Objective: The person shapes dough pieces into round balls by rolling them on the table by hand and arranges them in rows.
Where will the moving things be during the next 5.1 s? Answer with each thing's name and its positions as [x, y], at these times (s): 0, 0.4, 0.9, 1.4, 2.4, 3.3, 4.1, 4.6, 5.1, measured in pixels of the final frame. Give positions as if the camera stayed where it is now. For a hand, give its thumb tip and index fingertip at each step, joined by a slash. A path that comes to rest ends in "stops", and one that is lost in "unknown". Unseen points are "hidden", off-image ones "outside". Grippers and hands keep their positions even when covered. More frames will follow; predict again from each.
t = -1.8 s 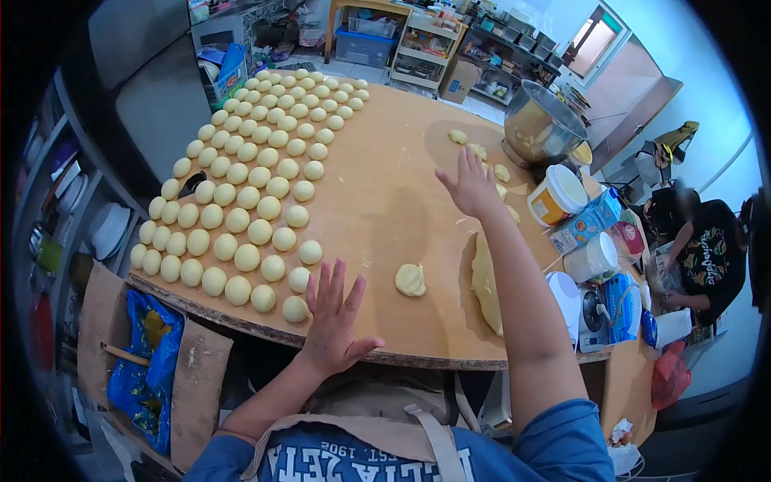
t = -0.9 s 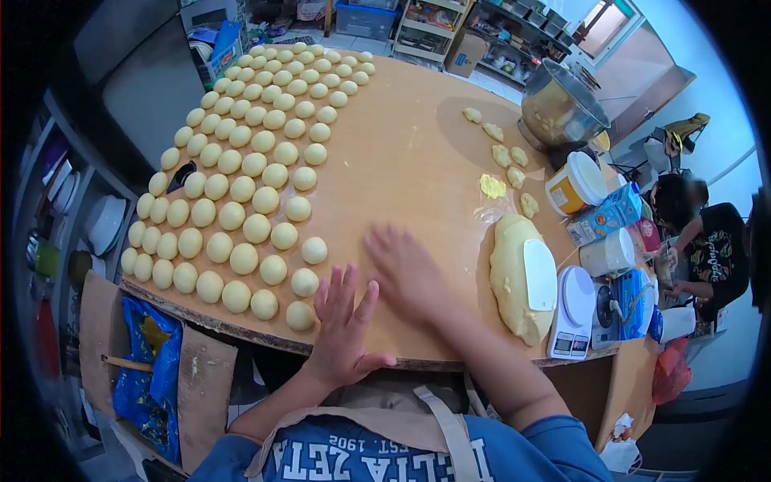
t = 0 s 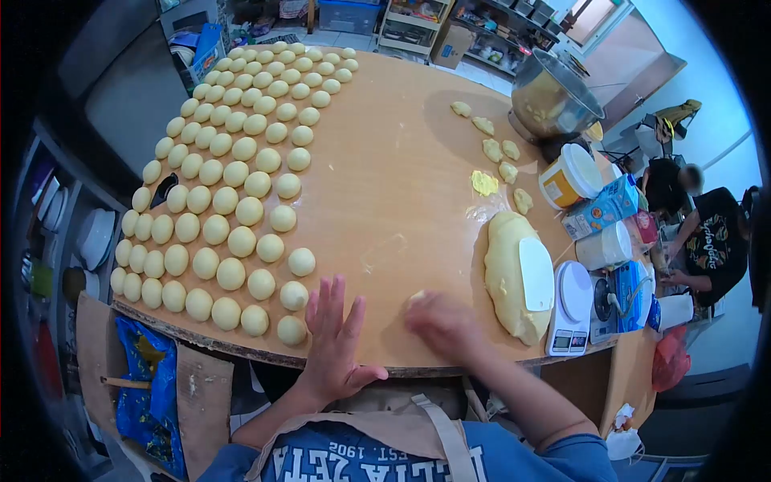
right hand: [403, 321]/[404, 302] [404, 305]/[412, 291] [386, 278]/[389, 269] [395, 308]/[398, 298] [401, 310]/[414, 299] [384, 286]/[392, 275] [397, 317]/[409, 298] [439, 280]/[431, 258] [391, 333]/[387, 305]

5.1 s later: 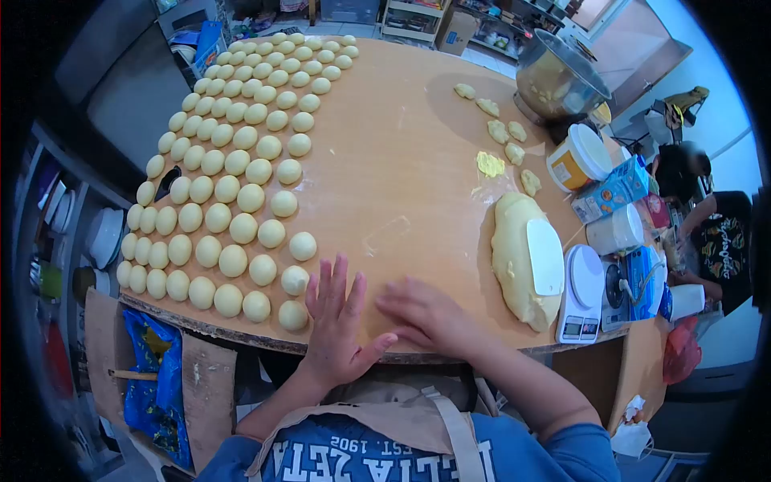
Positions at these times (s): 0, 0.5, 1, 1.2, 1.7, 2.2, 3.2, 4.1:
right hand: [394, 318]/[390, 289] [416, 296]/[427, 286] [398, 274]/[408, 267] [408, 292]/[421, 284] [396, 280]/[412, 271] [403, 301]/[417, 289] [403, 310]/[415, 292] [422, 311]/[433, 281]

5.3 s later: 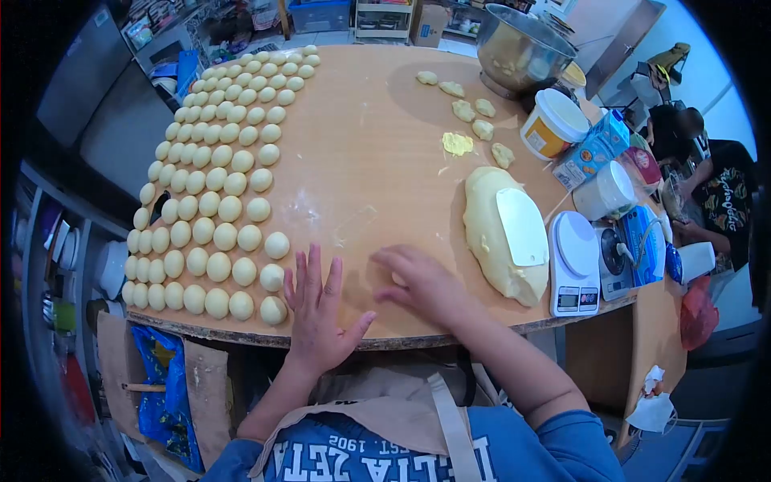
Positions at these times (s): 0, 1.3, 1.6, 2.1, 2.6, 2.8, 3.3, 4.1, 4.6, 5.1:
small yellow dough ball: [399, 277] [410, 300] [415, 289] [415, 274] [432, 282] [426, 263] [422, 276] [414, 287] [278, 213] [282, 215]
left hand: [370, 315]/[335, 256] [377, 274]/[432, 272] [384, 282]/[426, 258] [404, 284]/[418, 251] [420, 285]/[429, 245] [413, 273]/[424, 241] [416, 294]/[418, 241] [413, 306]/[415, 256] [288, 228]/[274, 176] [304, 223]/[290, 172]
right hand: [385, 303]/[386, 263] [442, 316]/[426, 299] [445, 302]/[439, 286] [452, 286]/[443, 275] [462, 290]/[458, 281] [462, 280]/[454, 266] [453, 284]/[448, 274] [433, 285]/[437, 273] [455, 234]/[469, 209] [449, 244]/[467, 219]

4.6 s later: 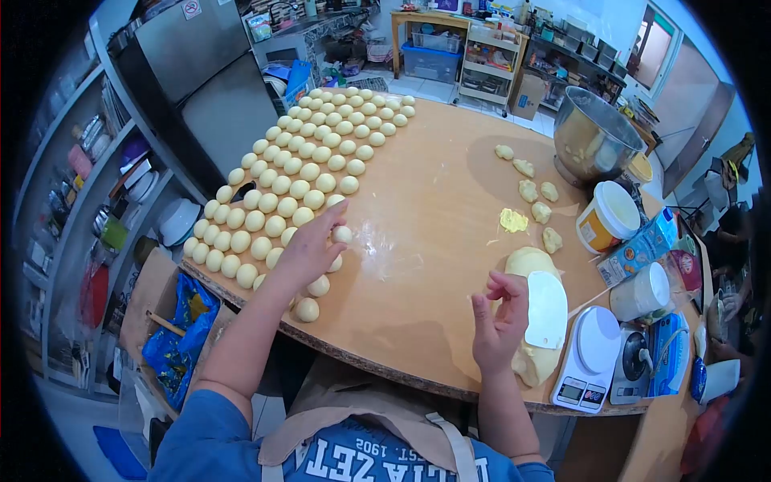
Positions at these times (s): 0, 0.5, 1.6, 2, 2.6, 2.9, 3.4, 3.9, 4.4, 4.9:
small yellow dough ball: [552, 240] [552, 240] [572, 200] [429, 315] [427, 313] [426, 312] [424, 310] [416, 310] [407, 310] [407, 310]
left hand: [345, 249]/[346, 205] [360, 251]/[360, 206] [561, 196]/[568, 189] [424, 325]/[433, 308] [339, 365]/[318, 303] [334, 359]/[307, 299] [338, 342]/[315, 290] [343, 340]/[320, 289] [350, 336]/[336, 285] [351, 335]/[336, 283]
right hand: [471, 294]/[489, 277] [464, 301]/[483, 284] [467, 323]/[493, 320] [473, 299]/[490, 288] [409, 346]/[400, 311] [370, 345]/[362, 305] [398, 329]/[410, 305] [385, 302]/[398, 287] [447, 220]/[486, 192] [421, 211]/[459, 187]

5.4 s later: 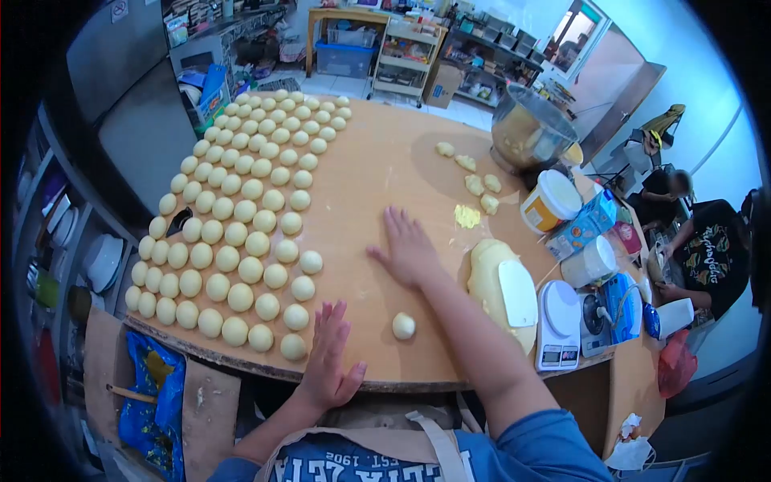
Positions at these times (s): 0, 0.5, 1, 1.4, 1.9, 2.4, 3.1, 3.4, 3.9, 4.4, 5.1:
small yellow dough ball: [404, 325] [406, 325] [408, 325] [410, 325] hidden hidden hidden [419, 318] [416, 319] [414, 321] hidden
right hand: [370, 247]/[391, 211] [386, 349]/[370, 319] [399, 336]/[394, 308] [398, 327]/[400, 317] [381, 304]/[385, 299] [369, 339]/[376, 335] [376, 308]/[383, 300] [399, 326]/[405, 313] [377, 326]/[387, 313] [417, 301]/[414, 268] [392, 359]/[400, 345]

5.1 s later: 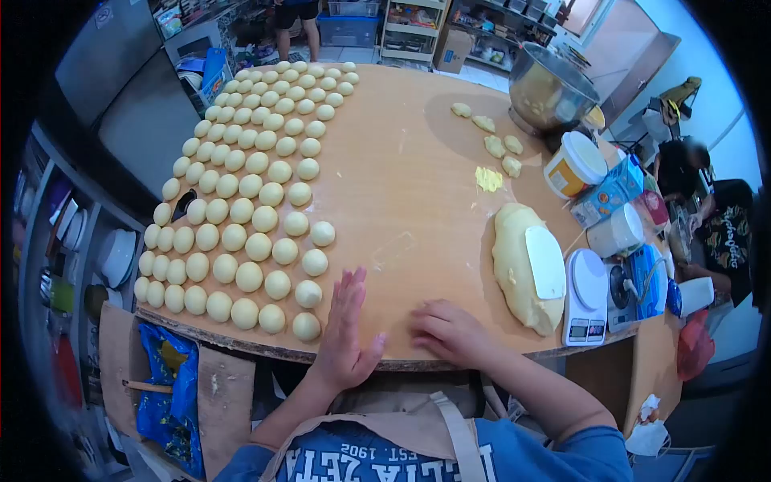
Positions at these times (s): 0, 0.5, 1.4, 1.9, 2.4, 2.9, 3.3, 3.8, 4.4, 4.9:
right hand: [413, 335]/[420, 320] [429, 294]/[439, 289] [408, 288]/[421, 279] [398, 309]/[410, 297] [413, 326]/[426, 311] [423, 313]/[440, 298] [428, 311]/[441, 291] [415, 315]/[426, 286] [429, 333]/[436, 303] [432, 321]/[436, 315]

